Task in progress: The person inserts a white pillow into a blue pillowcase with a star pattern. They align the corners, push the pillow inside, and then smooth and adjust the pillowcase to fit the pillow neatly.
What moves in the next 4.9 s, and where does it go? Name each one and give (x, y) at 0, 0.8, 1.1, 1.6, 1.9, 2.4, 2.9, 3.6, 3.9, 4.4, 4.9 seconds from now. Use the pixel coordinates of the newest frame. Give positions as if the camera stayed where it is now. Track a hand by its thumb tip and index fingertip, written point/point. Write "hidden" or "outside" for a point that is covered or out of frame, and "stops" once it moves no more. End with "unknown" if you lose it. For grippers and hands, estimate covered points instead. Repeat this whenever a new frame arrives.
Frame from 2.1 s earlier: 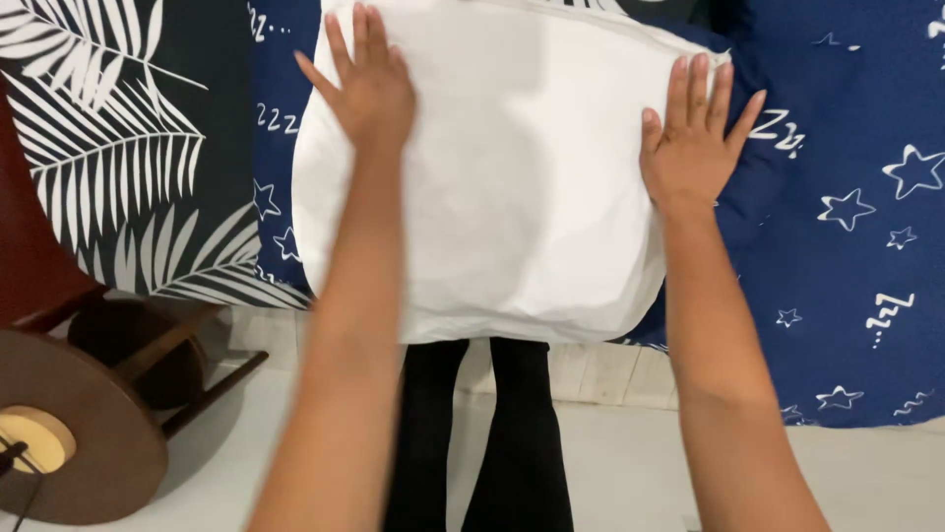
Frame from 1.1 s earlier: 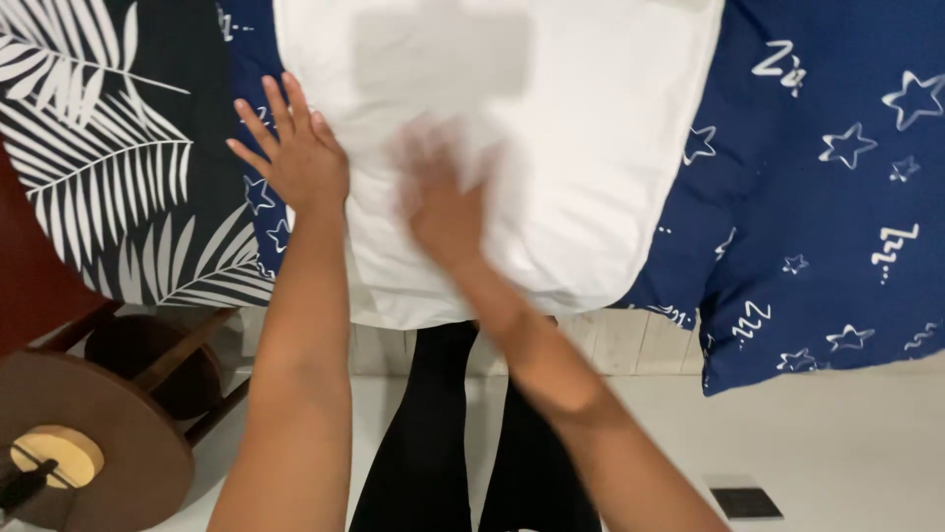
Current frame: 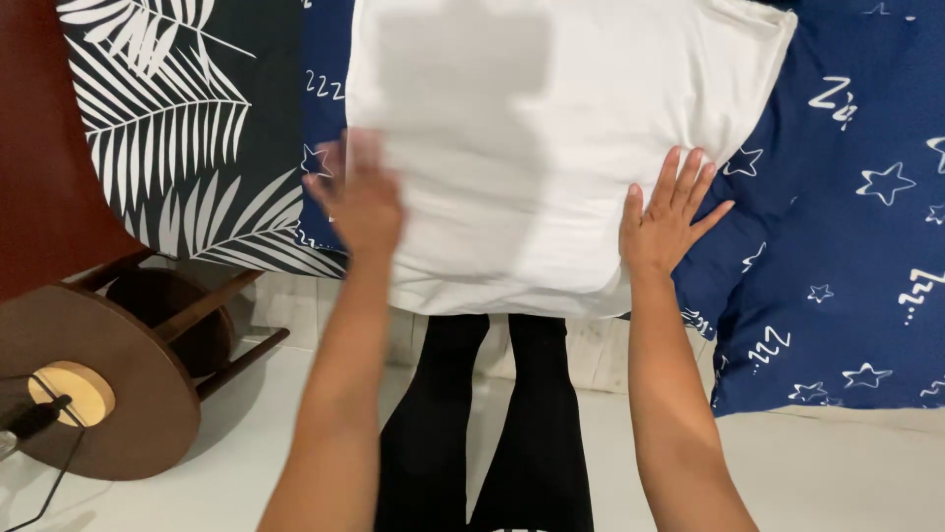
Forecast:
white pillowcase: (539, 148) (540, 159) (566, 113) (560, 137) (562, 128) (563, 123) (571, 138) stops
left hand: (391, 174)/(372, 136) (314, 113)/(317, 93) outside (388, 228)/(386, 220) (382, 216)/(371, 208) outside (557, 26)/outside (453, 38)/outside (455, 35)/outside (640, 98)/(626, 58) (417, 133)/(397, 93)
right hand: (631, 187)/(679, 153) (770, 203)/(770, 181) (830, 12)/(824, 3) (669, 270)/(668, 257) (696, 247)/(694, 245) (801, 36)/(783, 59) (746, 89)/(769, 63) (617, 109)/(651, 66) (519, 112)/(529, 59) (724, 112)/(756, 73) (742, 108)/(771, 69)

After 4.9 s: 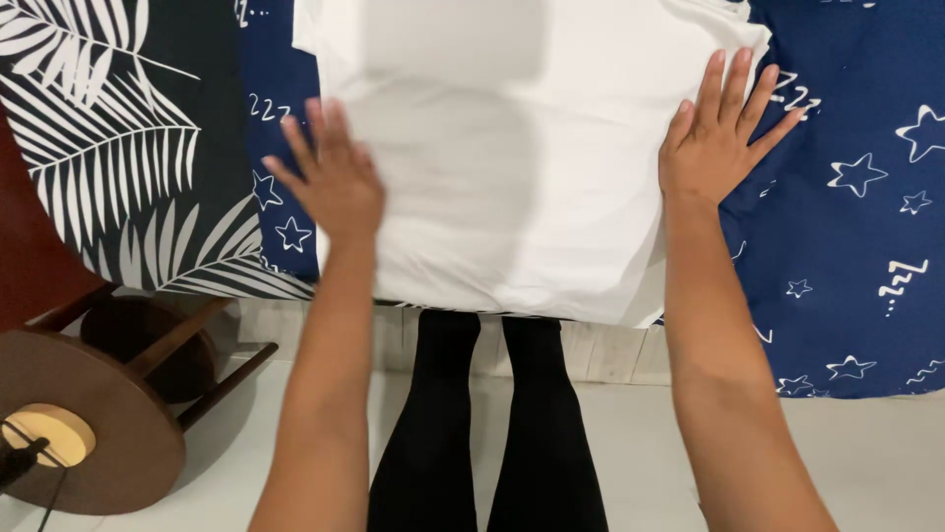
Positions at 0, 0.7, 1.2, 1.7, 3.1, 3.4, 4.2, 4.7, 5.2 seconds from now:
white pillowcase: (520, 148) (520, 148) (520, 148) (520, 148) (520, 148) (520, 148) (520, 148) (506, 56) (481, 68)
left hand: (357, 142)/(331, 101) (343, 130)/(313, 88) (624, 277)/(636, 231) (335, 209)/(306, 173) (376, 116)/(363, 62) (382, 110)/(365, 60) (317, 223)/(344, 181) (292, 81)/(301, 48) (289, 114)/(303, 82)
right hand: (692, 97)/(720, 52) (628, 227)/(656, 190) (642, 216)/(680, 183) (611, 226)/(644, 185) (652, 217)/(690, 182) (465, 195)/(475, 146) (697, 258)/(659, 220) (722, 103)/(719, 91) (700, 138)/(691, 123)

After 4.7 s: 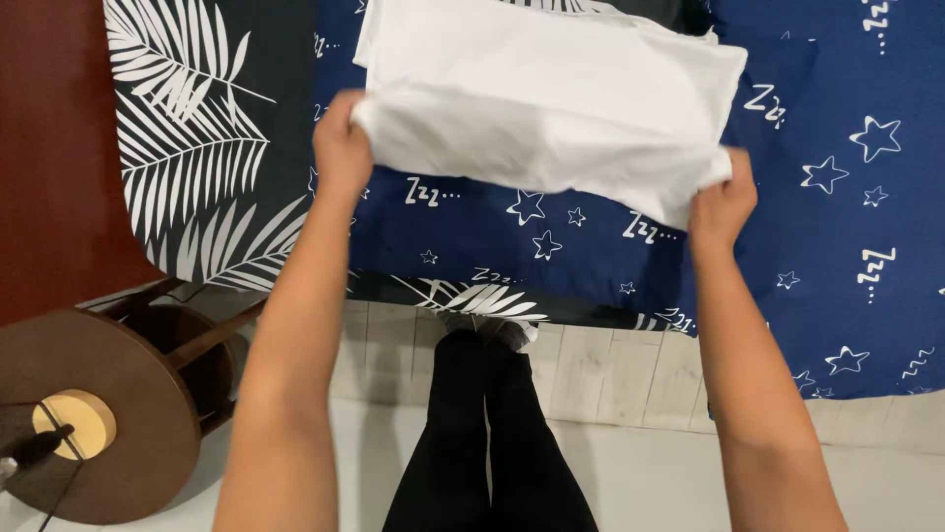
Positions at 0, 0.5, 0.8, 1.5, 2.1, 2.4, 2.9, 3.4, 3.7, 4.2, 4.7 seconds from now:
white pillowcase: (543, 112) (527, 118) (494, 193) (511, 171) (535, 139) (544, 141) (546, 132) (534, 151) stops
left hand: (357, 122)/(370, 97) (353, 146)/(369, 122) (318, 274)/(329, 260) (301, 210)/(330, 183) (401, 101)/(386, 72) (419, 42)/(418, 45) (425, 34)/(397, 1) (561, 83)/(561, 52) (435, 85)/(427, 58) (429, 77)/(422, 50) (575, 165)/(575, 126)
right hand: (710, 165)/(706, 156) (693, 190)/(685, 177) (624, 324)/(611, 314) (679, 269)/(668, 263) (652, 162)/(691, 129) (713, 103)/(705, 105) (717, 85)/(739, 75) (666, 106)/(680, 70) (508, 140)/(509, 105) (667, 110)/(682, 84) (674, 99)/(689, 67)

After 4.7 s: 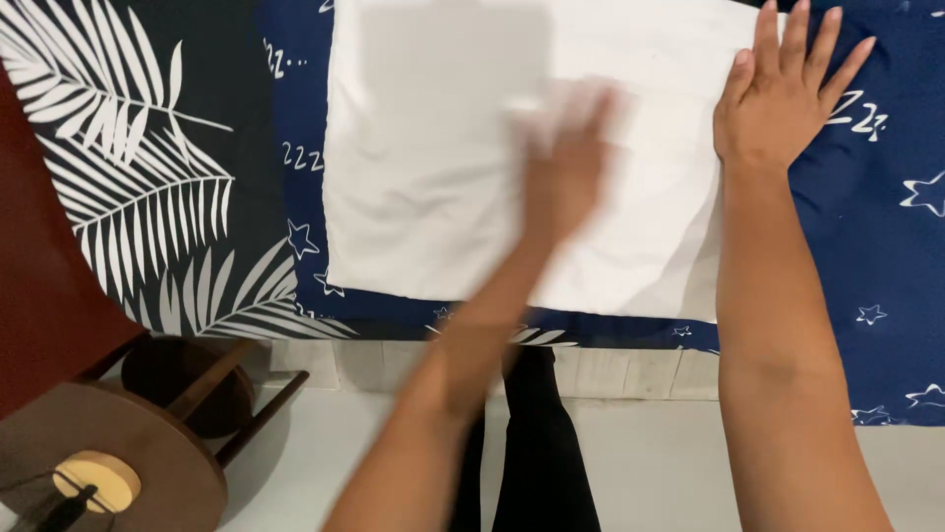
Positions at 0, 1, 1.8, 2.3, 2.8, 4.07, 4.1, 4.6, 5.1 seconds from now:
left hand: (607, 147)/(606, 97) (342, 117)/(312, 74) (400, 206)/(360, 168) (678, 257)/(690, 209) (389, 119)/(359, 69) (584, 59)/(586, 12) (553, 47)/(552, 6) (452, 31)/outside (441, 30)/outside
right hand: (747, 46)/outside (685, 209)/(715, 166) (705, 211)/(736, 164) (701, 206)/(732, 161) (701, 209)/(732, 164) (711, 115)/(741, 66) (712, 117)/(741, 68) (462, 122)/(459, 64) (768, 41)/(787, 24)

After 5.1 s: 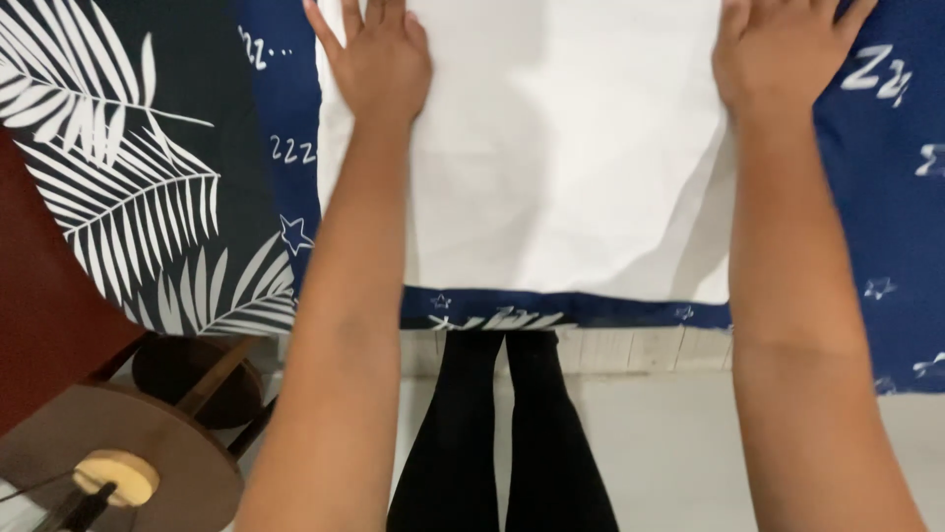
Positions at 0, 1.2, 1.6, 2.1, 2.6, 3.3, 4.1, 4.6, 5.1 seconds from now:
white pillowcase: (549, 130) (549, 130) (549, 130) (502, 113) (498, 61) (504, 131) (506, 135) (505, 130) (515, 130)
left hand: (408, 13)/outside (535, 183)/(531, 128) (322, 180)/(294, 135) (262, 88)/(261, 71) outside (324, 214)/(308, 205) (303, 95)/(299, 98) (277, 63)/(272, 71) (286, 73)/(216, 56)
right hand: (744, 11)/outside (625, 169)/(649, 118) (660, 167)/(705, 122) (769, 88)/(758, 100) outside (729, 215)/(732, 198) (680, 150)/(689, 121) (713, 99)/(727, 87) (747, 86)/(771, 67)

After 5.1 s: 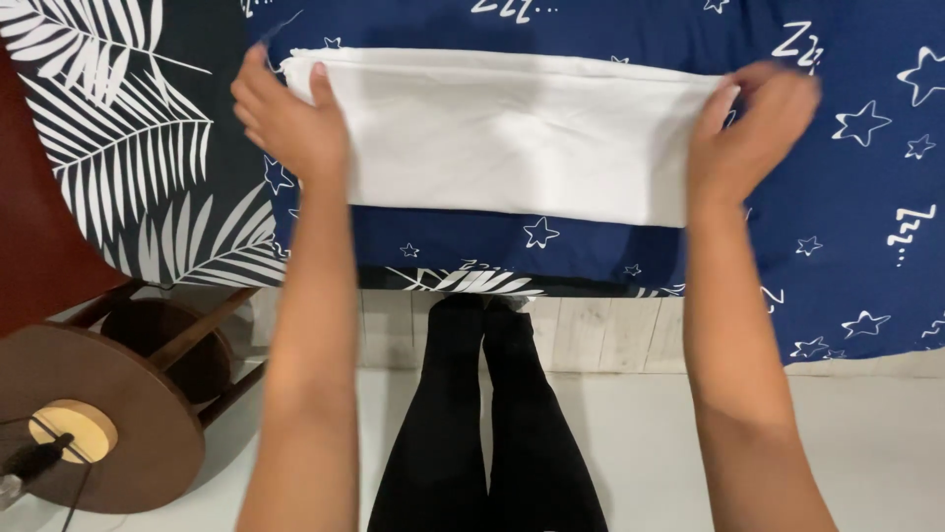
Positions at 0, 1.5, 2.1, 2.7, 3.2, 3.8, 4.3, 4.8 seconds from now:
white pillowcase: (514, 133) (536, 147) (536, 147) (536, 147) (536, 147) (531, 142) (535, 9) (485, 169)
left hand: (314, 69)/(256, 48) (393, 105)/(368, 62) (683, 161)/(690, 106) (419, 119)/(391, 68) (390, 110)/(356, 67) (375, 112)/(370, 46) (250, 73)/(248, 56) (331, 221)/(338, 205)
right hand: (710, 105)/(728, 88) (664, 119)/(688, 77) (692, 118)/(723, 78) (688, 119)/(719, 74) (427, 164)/(423, 112) (685, 119)/(713, 84) (819, 100)/(827, 98) (659, 263)/(643, 236)

